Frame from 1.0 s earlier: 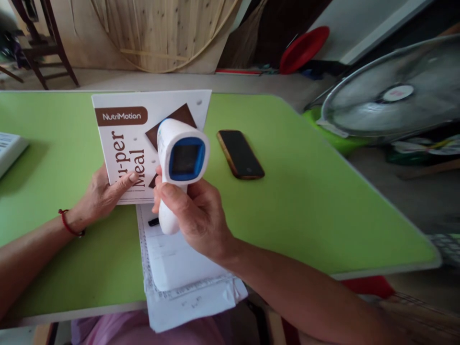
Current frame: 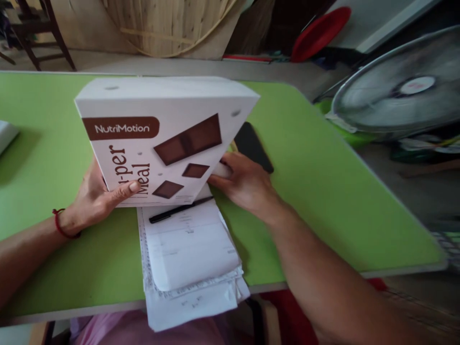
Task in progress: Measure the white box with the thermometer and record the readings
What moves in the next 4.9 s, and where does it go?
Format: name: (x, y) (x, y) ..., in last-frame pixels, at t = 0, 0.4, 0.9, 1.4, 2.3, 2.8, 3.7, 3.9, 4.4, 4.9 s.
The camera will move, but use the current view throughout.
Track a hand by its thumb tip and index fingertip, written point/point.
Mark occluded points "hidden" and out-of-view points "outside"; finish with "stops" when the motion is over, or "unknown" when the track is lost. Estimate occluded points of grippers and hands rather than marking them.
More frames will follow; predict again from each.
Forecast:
white NutriMotion Su-per Meal box: (164, 149) (161, 139) (140, 121) stops
white and blue infrared thermometer: (221, 170) (211, 169) stops
black pen: (181, 209) (181, 209) (182, 213) (181, 207) (179, 196) (177, 196) (182, 195) (182, 194) (182, 196) (188, 194)
left hand: (143, 186)/(134, 162) (140, 181)/(129, 158) (136, 182)/(113, 142) (161, 239)/(156, 202) (157, 239)/(157, 205) (155, 239)/(156, 202) (155, 239)/(154, 202) (155, 240)/(154, 203) (156, 239)/(155, 204) (156, 240)/(153, 209)
right hand: (203, 173)/(209, 164) (204, 196)/(199, 195) (199, 209)/(196, 214) unknown

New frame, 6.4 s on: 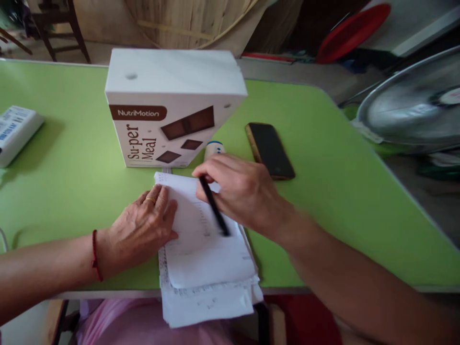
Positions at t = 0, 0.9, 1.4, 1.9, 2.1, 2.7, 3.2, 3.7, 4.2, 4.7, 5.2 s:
white NutriMotion Su-per Meal box: (170, 114) (164, 123) (197, 148) (197, 145) (197, 144) (198, 142) (200, 144) (199, 143) (196, 143) (198, 148) (190, 140)
white and blue infrared thermometer: (216, 150) (216, 150) (216, 150) (229, 166) (310, 147) (230, 189) (220, 177) (224, 178) (239, 186) (248, 171) (245, 185)
black pen: (213, 205) (195, 220) (198, 219) (193, 223) (193, 223) (193, 223) (193, 223) (193, 223) (193, 223) (193, 223) (205, 226)
left hand: (171, 233)/(169, 207) (156, 167)/(144, 132) (178, 189)/(168, 155) (173, 182)/(173, 167) (174, 182)/(175, 161) (175, 183)/(173, 157) (177, 184)/(176, 167) (176, 183)/(176, 170) (176, 183)/(171, 163) (169, 197)/(164, 154) unknown
right hand: (201, 182)/(196, 188) (198, 230)/(194, 224) (205, 230)/(199, 227) (232, 177)/(233, 172) (293, 174)/(275, 161) (219, 219)/(215, 225) (217, 194)/(209, 190) (217, 192)/(209, 185) (243, 199)/(224, 189) (237, 185)/(248, 168) (216, 221)/(215, 220)

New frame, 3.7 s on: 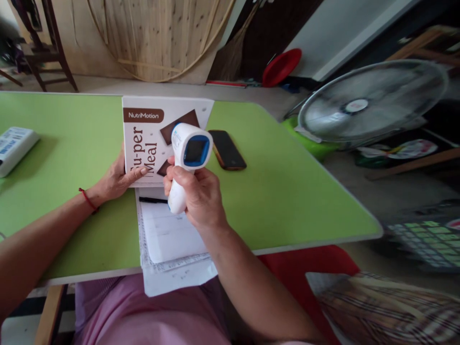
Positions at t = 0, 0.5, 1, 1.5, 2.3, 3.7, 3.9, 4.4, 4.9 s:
white NutriMotion Su-per Meal box: (163, 143) (161, 143) (163, 146) (156, 140) (143, 129) stops
white and blue infrared thermometer: (185, 167) (191, 167) (210, 166) (204, 174) stops
black pen: (162, 201) (162, 201) (162, 201) (174, 201) (185, 186) (182, 178) (178, 172) (186, 184) (183, 185)
stack of white papers: (176, 236) (176, 236) (176, 236) (176, 236) (176, 236) (177, 232) (184, 233) (193, 237) (192, 237)
left hand: (149, 170)/(150, 164) (150, 170)/(146, 159) (146, 183)/(141, 153) unknown
right hand: (171, 168)/(170, 168) (184, 168)/(178, 168) (203, 177)/(209, 163) (188, 204)/(188, 204) (205, 185)/(207, 191) (161, 182)/(161, 180) (159, 184)/(157, 182) (161, 183)/(162, 185) (159, 185)/(160, 188)

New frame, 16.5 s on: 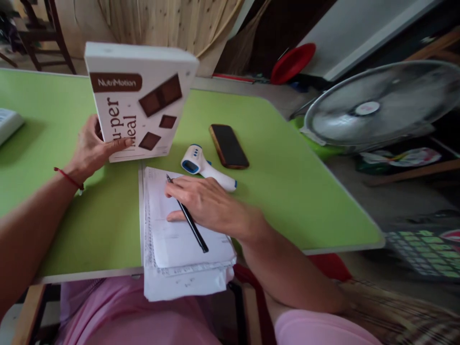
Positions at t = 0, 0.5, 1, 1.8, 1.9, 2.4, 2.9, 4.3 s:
white NutriMotion Su-per Meal box: (139, 106) (167, 127) (169, 129) (165, 128) (165, 127) (165, 126) (163, 126) (166, 130)
white and blue infrared thermometer: (207, 170) (207, 170) (209, 173) (183, 193) (180, 194) (177, 193) (178, 193) (207, 164)
black pen: (187, 214) (182, 226) (157, 200) stops
left hand: (133, 144)/(125, 121) (150, 165)/(139, 138) (154, 165)/(144, 142) (154, 162)/(151, 146) (154, 161)/(151, 145) (153, 160)/(152, 145) (153, 161)/(152, 144) (156, 167)/(153, 141)
right hand: (171, 219)/(171, 201) (180, 210)/(177, 210) (208, 190)/(210, 181) (171, 197)/(167, 189) (167, 197)/(165, 189) (163, 192)/(162, 191) (164, 191)/(162, 197) (200, 173)/(203, 167)

